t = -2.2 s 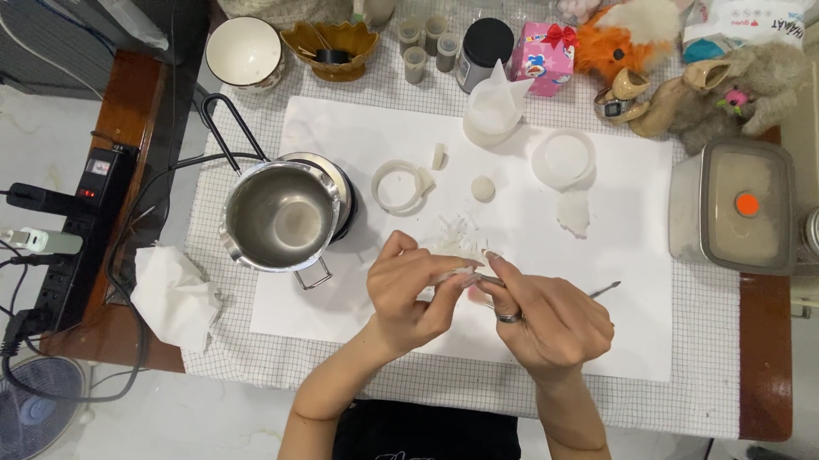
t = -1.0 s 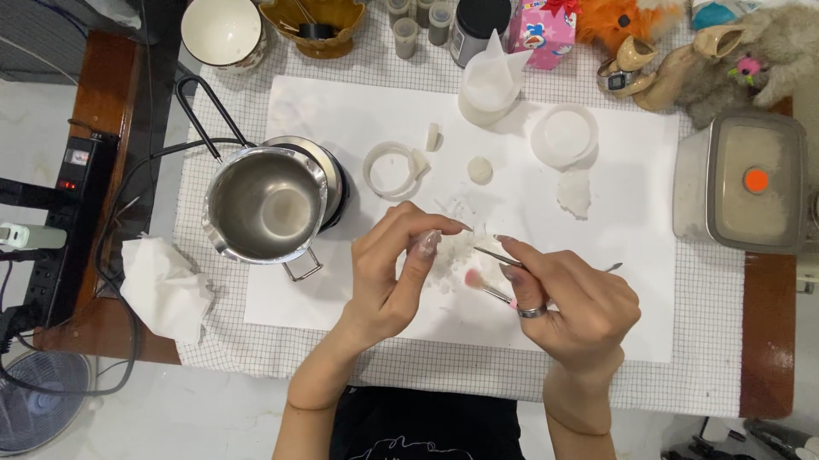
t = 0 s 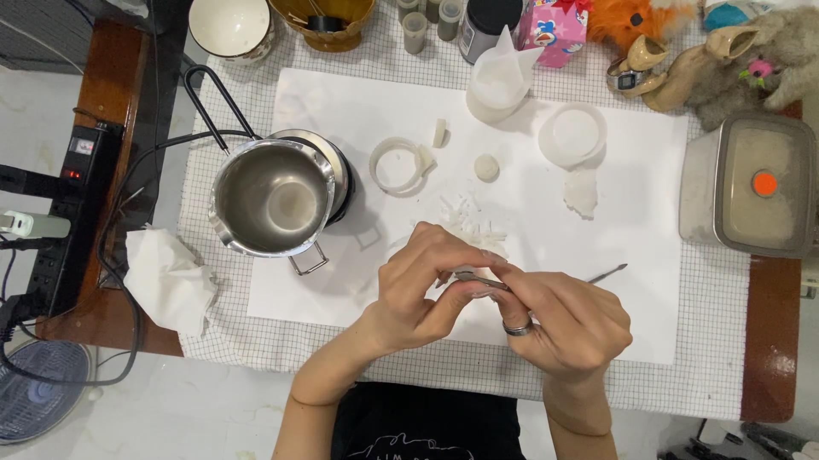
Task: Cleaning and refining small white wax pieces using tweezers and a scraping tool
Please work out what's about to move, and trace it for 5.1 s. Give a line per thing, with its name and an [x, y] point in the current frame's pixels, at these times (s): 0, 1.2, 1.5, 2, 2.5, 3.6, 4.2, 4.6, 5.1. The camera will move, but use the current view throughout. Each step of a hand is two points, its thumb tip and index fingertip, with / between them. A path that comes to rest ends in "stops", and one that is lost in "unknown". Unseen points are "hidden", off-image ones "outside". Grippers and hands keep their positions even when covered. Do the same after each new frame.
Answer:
metal scraping tool: [496, 285] [492, 290] [495, 284] [528, 273] [537, 283] [525, 270] [586, 279] [588, 275] [584, 290]
flat white wax piece: [466, 275] [475, 278] [479, 277] [464, 265] hidden [494, 273] [562, 296] [572, 274] [612, 302]
thin curved wax strip: hidden hidden hidden hidden hidden hidden [509, 286] [506, 270] [461, 226]
left hand: [494, 283]/[497, 259] [468, 275]/[474, 273] [474, 268]/[478, 267] [483, 267]/[488, 254] [457, 267]/[489, 270] [484, 262]/[499, 237] [499, 289]/[497, 292] [486, 275]/[490, 275] [451, 228]/[426, 237]
right hand: [497, 281]/[504, 277] [539, 292]/[500, 274] [549, 275]/[506, 265] [545, 265]/[549, 260] [546, 282]/[541, 261] [498, 285]/[510, 272] [594, 277]/[597, 298] [604, 254]/[602, 278] [648, 280]/[632, 298]

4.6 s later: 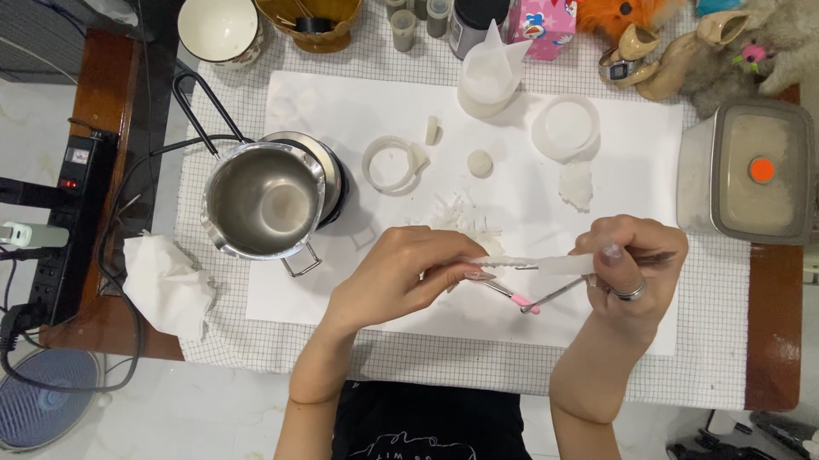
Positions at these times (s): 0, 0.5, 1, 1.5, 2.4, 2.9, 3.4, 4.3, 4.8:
metal scraping tool: [582, 264] [578, 280] [543, 255] [553, 224] [559, 207] [509, 248] [520, 280] [522, 300] [518, 299]
flat white wax piece: [566, 264] [607, 291] [492, 251] [493, 226] [461, 196] [464, 226] [470, 260] [480, 301] [475, 297]
thin curved wax strip: [496, 262] [455, 221] [410, 218] stops
left hand: [478, 268]/[483, 268] [445, 222]/[420, 232] [485, 244]/[506, 224] [476, 239]/[499, 196] [439, 202]/[461, 178] [442, 213]/[487, 190] [457, 254]/[495, 242] [481, 294]/[497, 282] [478, 318]/[494, 281]
right hand: [597, 243]/[596, 268] [641, 268]/[627, 287] [493, 251]/[503, 271] [525, 196]/[521, 212] [546, 209]/[539, 183] [507, 252]/[496, 220] [517, 279]/[515, 225] [519, 305]/[510, 264] [513, 306]/[504, 263]

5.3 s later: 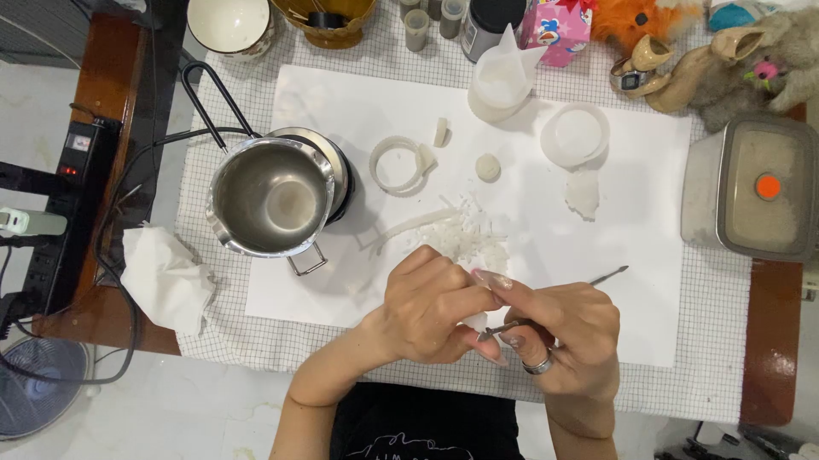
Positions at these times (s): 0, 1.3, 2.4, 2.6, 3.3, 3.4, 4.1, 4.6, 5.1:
metal scraping tool: [514, 325] [512, 322] [499, 297] [499, 290] [504, 291] [509, 295] [511, 302] [494, 300] [485, 276]
flat white wax piece: [476, 322] [478, 324] [472, 299] [464, 293] [474, 283] [475, 289] [485, 304] [466, 304] [460, 279]
left hand: [485, 346]/[492, 297] [487, 347]/[493, 298] [482, 306]/[481, 281] [492, 308]/[487, 275] [498, 310]/[500, 268] [499, 318]/[499, 271] [497, 327]/[504, 281] [489, 310]/[476, 297] [483, 286]/[465, 278]
right hand: [513, 324]/[497, 281] [505, 329]/[500, 276] [489, 298]/[476, 257] [502, 290]/[490, 249] [491, 291]/[494, 235] [489, 298]/[491, 243] [501, 303]/[496, 252] [495, 297]/[484, 263] [490, 277]/[486, 254]

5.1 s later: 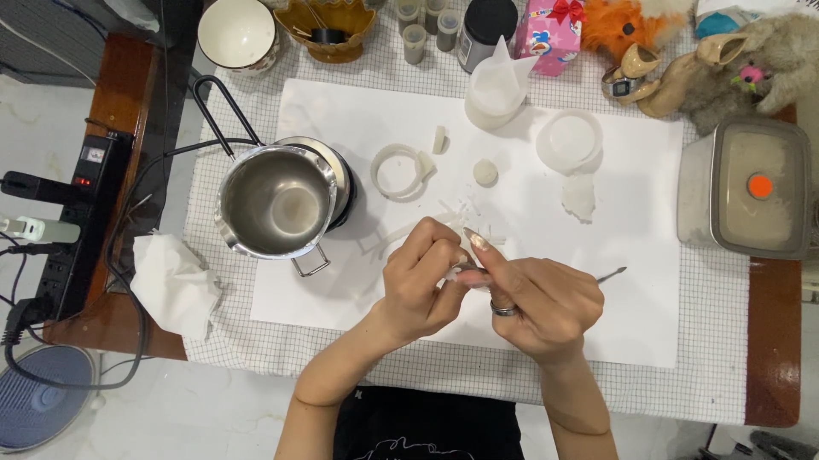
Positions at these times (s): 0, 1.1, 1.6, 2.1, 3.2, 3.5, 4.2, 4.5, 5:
metal scraping tool: [479, 270] [504, 280] [495, 288] [501, 291] [489, 307] [489, 310] [494, 308] [496, 299] [495, 291]
flat white wax piece: [454, 272] [469, 266] [468, 272] [461, 294] [471, 306] [467, 310] [470, 311] [476, 303] [475, 295]
left hand: [475, 277]/[459, 272] [481, 293]/[496, 253] [486, 285]/[498, 237] [489, 301]/[493, 265] [481, 314]/[480, 282] [482, 315]/[489, 287] [489, 326]/[472, 306] [494, 321]/[473, 307] [484, 324]/[475, 299]
right hand: [483, 270]/[479, 248] [502, 276]/[494, 237] [506, 286]/[485, 267] [500, 290]/[498, 276] [500, 310]/[488, 297] [501, 306]/[497, 307] [494, 308]/[495, 305] [497, 296]/[493, 292] [495, 288]/[494, 282]

